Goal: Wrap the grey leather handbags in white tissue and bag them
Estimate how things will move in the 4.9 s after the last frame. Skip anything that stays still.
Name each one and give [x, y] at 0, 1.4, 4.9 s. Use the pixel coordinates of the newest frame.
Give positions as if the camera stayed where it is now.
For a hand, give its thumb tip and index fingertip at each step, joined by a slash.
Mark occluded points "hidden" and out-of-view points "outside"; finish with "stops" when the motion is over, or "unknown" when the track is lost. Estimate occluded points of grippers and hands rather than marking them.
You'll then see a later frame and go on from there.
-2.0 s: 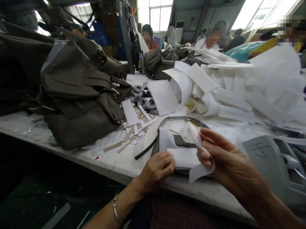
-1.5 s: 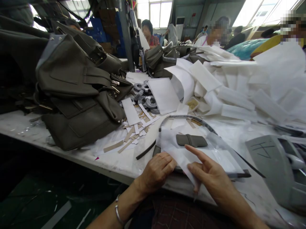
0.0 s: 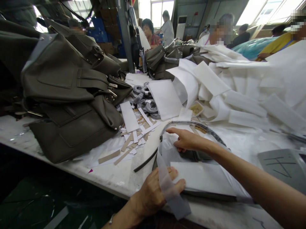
grey leather handbag with tissue wrapping: [202, 167] [202, 165] [203, 149]
long translucent tissue strip: [167, 172] [174, 170] [180, 168]
left hand: [176, 190]/[184, 185] [177, 187]/[183, 184] [166, 169]/[176, 161]
right hand: [178, 144]/[165, 132] [188, 127]/[178, 128] [174, 175]/[176, 186]

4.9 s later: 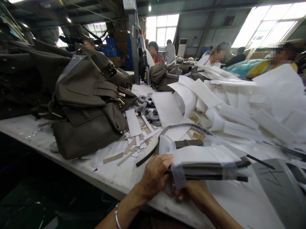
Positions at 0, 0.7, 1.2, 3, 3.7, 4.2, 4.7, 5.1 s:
grey leather handbag with tissue wrapping: [199, 155] [201, 163] stops
long translucent tissue strip: [178, 170] [180, 185] [178, 185] [177, 185] [174, 166] [173, 158] [172, 159] [174, 156]
left hand: [164, 171]/[174, 161] [173, 178]/[182, 173] [173, 177]/[182, 175] [176, 178]/[181, 178] [178, 174]/[176, 163] [182, 186]/[187, 177] [183, 180]/[185, 171] [183, 179]/[186, 171]
right hand: [172, 178]/[174, 189] [171, 206]/[176, 219] outside unknown

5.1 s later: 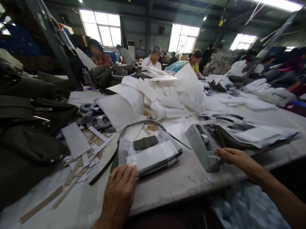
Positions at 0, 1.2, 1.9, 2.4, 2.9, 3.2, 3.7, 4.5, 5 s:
grey leather handbag with tissue wrapping: [148, 151] [148, 151] [148, 151] [148, 151] [148, 151] [148, 151] [151, 151] [153, 150] [155, 151]
long translucent tissue strip: [125, 159] [129, 161] [129, 161] [128, 163] [128, 160] [127, 160] [127, 158] [133, 162] [135, 162]
left hand: [135, 176]/[138, 167] [135, 177]/[136, 171] [133, 177]/[135, 171] [134, 176]/[135, 171] [136, 177]/[135, 174] [134, 177]/[136, 173] [133, 178]/[135, 171] [126, 185]/[127, 164] [120, 189]/[125, 169]

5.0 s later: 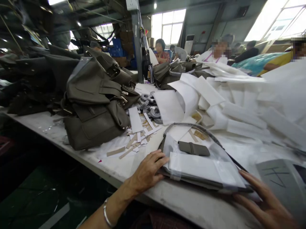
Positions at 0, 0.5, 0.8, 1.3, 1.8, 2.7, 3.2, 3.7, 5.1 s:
grey leather handbag with tissue wrapping: [198, 160] [199, 177] [199, 181] stops
long translucent tissue strip: [175, 159] [174, 176] [173, 173] stops
brown and white hang tags on string: hidden hidden hidden hidden hidden [189, 128] [187, 137] [171, 149] [192, 157]
left hand: [161, 175]/[170, 161] [174, 197]/[177, 161] [171, 189]/[177, 163] [152, 134]/[155, 131] [157, 134]/[161, 131] [182, 134]/[182, 120] [183, 133]/[179, 136] [181, 136]/[177, 139] [195, 152]/[198, 148]
right hand: [236, 192]/[240, 173] [213, 185]/[207, 158] [189, 180]/[180, 161] [184, 159]/[182, 160] [200, 129]/[199, 131] [202, 117]/[205, 121] [198, 127]/[199, 130] [177, 139]/[174, 138] [187, 130]/[194, 143]

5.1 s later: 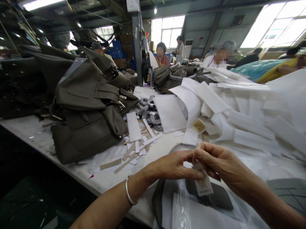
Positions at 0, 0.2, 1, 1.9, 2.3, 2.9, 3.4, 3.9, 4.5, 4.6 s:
brown and white hang tags on string: [203, 183] [195, 179] [183, 162] [176, 153] [168, 150] [170, 151] [169, 153] [169, 150] [164, 149] [164, 150]
left hand: [206, 177]/[207, 168] [202, 166]/[199, 177] [168, 155]/[173, 154] [169, 149]/[167, 153] [167, 143]/[166, 148] [171, 149]/[165, 149] [170, 151]/[172, 149] [167, 147]/[167, 147] [164, 152]/[165, 145] [165, 150]/[164, 144]
right hand: [196, 148]/[203, 163] [203, 149]/[199, 156] [176, 159]/[174, 161] [177, 150]/[172, 151] [172, 149]/[169, 147] [171, 142]/[169, 149] [165, 152]/[167, 151] [168, 147]/[170, 149] [167, 148]/[168, 152] [168, 150]/[169, 152]

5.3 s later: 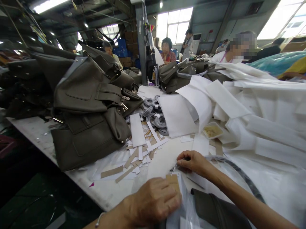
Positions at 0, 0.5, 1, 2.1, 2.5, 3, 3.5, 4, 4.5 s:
brown and white hang tags on string: [174, 184] [166, 174] [166, 174] [166, 174] [166, 174] [166, 174] [166, 174] [166, 174] hidden
narrow white paper strip: hidden hidden hidden hidden [169, 158] [188, 157] [199, 160] [229, 174] [229, 193]
coiled grey strap in wrapping: hidden hidden hidden hidden hidden hidden [156, 120] [155, 127] [198, 167]
left hand: [177, 199]/[181, 197] [149, 180]/[155, 183] [102, 163]/[114, 153] [159, 141]/[160, 140] [179, 148]/[174, 151] [181, 155]/[177, 158] [160, 119]/[156, 116] [158, 126]/[156, 126] [197, 160]/[195, 154]
right hand: [177, 163]/[178, 164] [200, 167]/[198, 168] [198, 181]/[184, 169] [193, 171]/[192, 161] [190, 162]/[188, 158] [208, 165]/[200, 163] [209, 170]/[206, 167] [241, 181]/[236, 177] [241, 197]/[237, 195]

